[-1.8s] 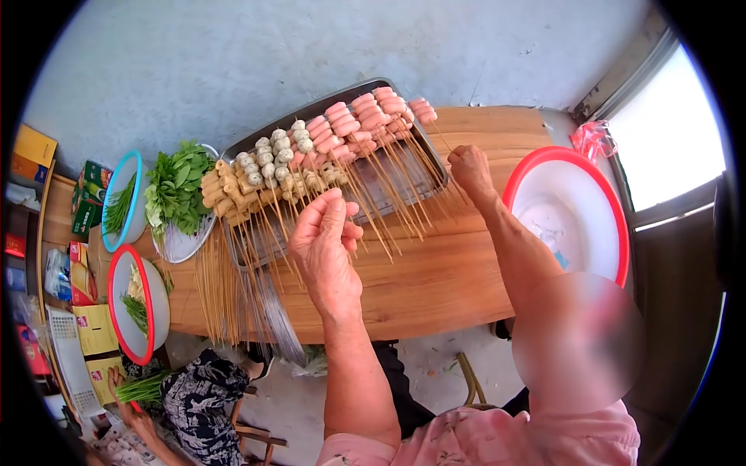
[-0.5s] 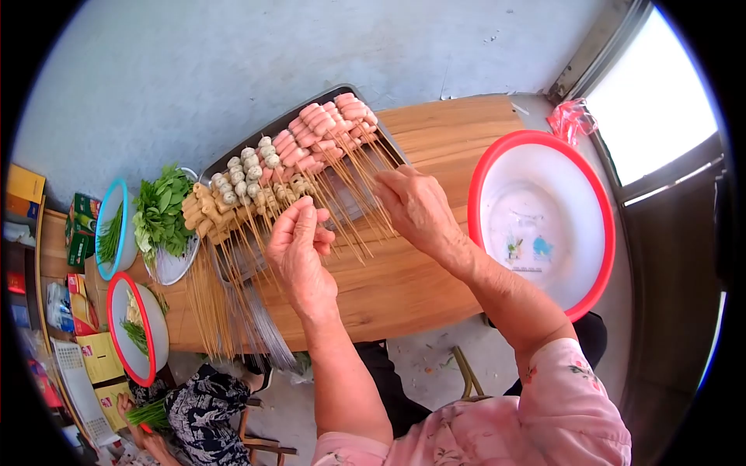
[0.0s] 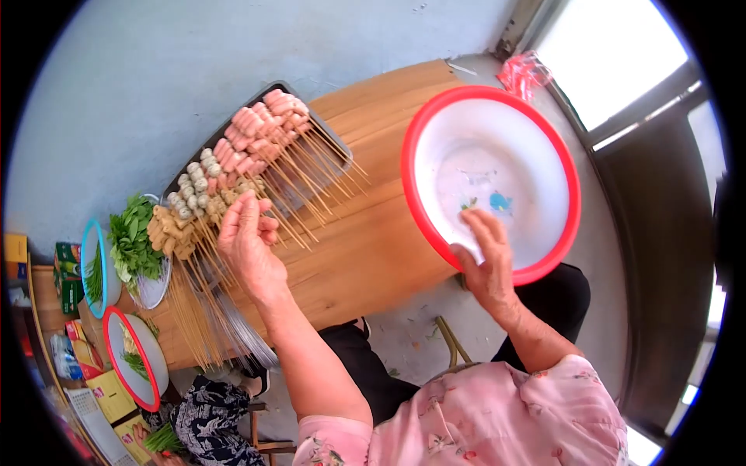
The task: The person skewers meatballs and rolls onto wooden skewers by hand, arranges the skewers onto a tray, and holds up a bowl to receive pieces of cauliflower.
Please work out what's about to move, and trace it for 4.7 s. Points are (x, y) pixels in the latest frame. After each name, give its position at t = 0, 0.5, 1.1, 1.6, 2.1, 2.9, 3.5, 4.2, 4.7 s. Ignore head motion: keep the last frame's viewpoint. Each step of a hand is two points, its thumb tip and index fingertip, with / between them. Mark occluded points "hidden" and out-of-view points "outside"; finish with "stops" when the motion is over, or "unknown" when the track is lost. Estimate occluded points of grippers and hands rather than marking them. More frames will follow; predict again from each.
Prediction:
white basin with red rim and printed bottom: (490, 184) (492, 188) (537, 167) (605, 203) (518, 167) (474, 131) stops
left hand: (250, 198)/(251, 191) (287, 189)/(286, 183) (311, 184)/(312, 181) (326, 225)/(323, 220) (342, 256)/(342, 248) (328, 411)/(335, 408) (399, 424)/(399, 422) (389, 418)/(387, 414) (374, 399)/(372, 396)
right hand: (458, 247)/(468, 215) (553, 238)/(560, 227) (576, 231)/(578, 222) (608, 262)/(609, 258) (550, 226)/(554, 211) (533, 211)/(533, 210) (524, 266)/(511, 266) (531, 257)/(521, 255) (521, 236)/(516, 244)

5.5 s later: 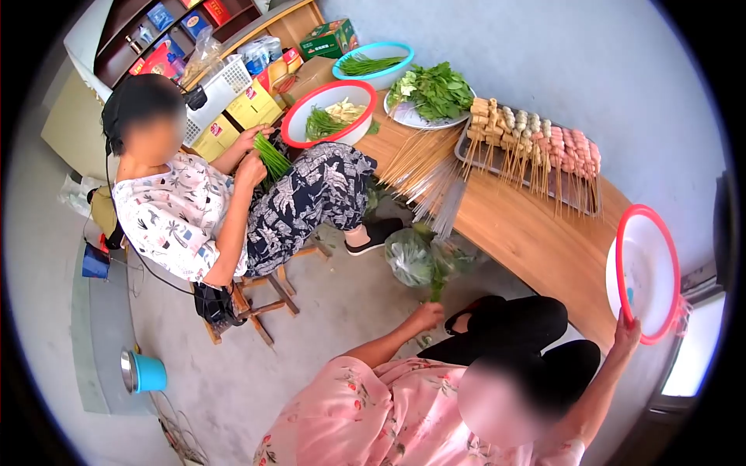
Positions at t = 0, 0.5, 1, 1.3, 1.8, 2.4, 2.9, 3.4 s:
white basin with red rim and printed bottom: (643, 274) (635, 247) (497, 224) (441, 209) (412, 189) (413, 192) stops
left hand: (443, 316)/(442, 317) (512, 282)/(506, 260) (438, 285)/(444, 274) (406, 277)/(407, 271) (393, 251)/(392, 250) (400, 246)/(400, 244) stops
right hand: (637, 314)/(632, 311) (622, 341)/(621, 331) (546, 300)/(550, 284) (532, 299)/(530, 287) (531, 304)/(528, 295) (528, 308)/(525, 299) unknown

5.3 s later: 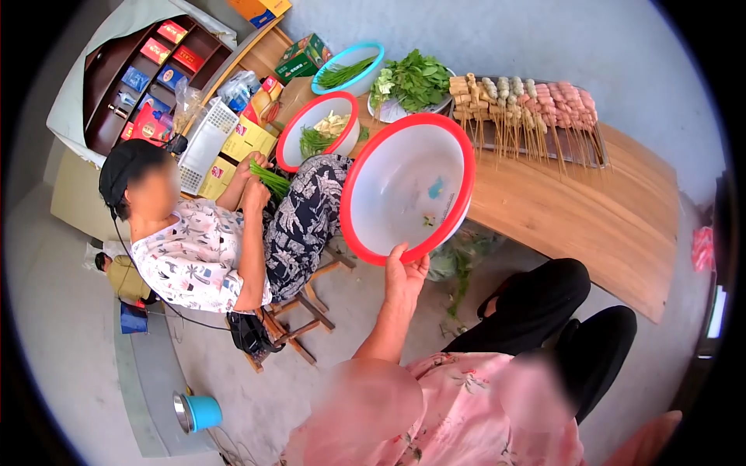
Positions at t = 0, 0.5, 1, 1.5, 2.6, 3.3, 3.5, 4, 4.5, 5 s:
white basin with red rim and printed bottom: hidden hidden (406, 186) (403, 189) (403, 193) (400, 193) (397, 190) (394, 184) (395, 186) (387, 199)

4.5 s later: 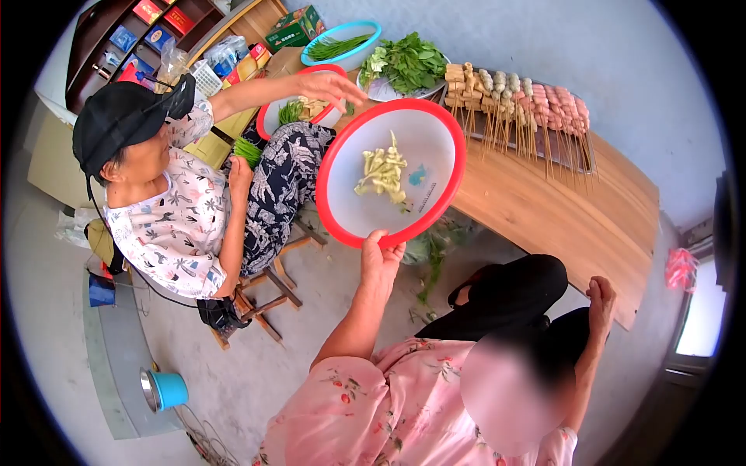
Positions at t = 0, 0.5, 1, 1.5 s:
white basin with red rim and printed bottom: (390, 174) (381, 185) (388, 188) (385, 179)
left hand: (384, 228)/(383, 229) (376, 244)/(375, 244) (378, 249)/(377, 248) (376, 240)/(374, 240)

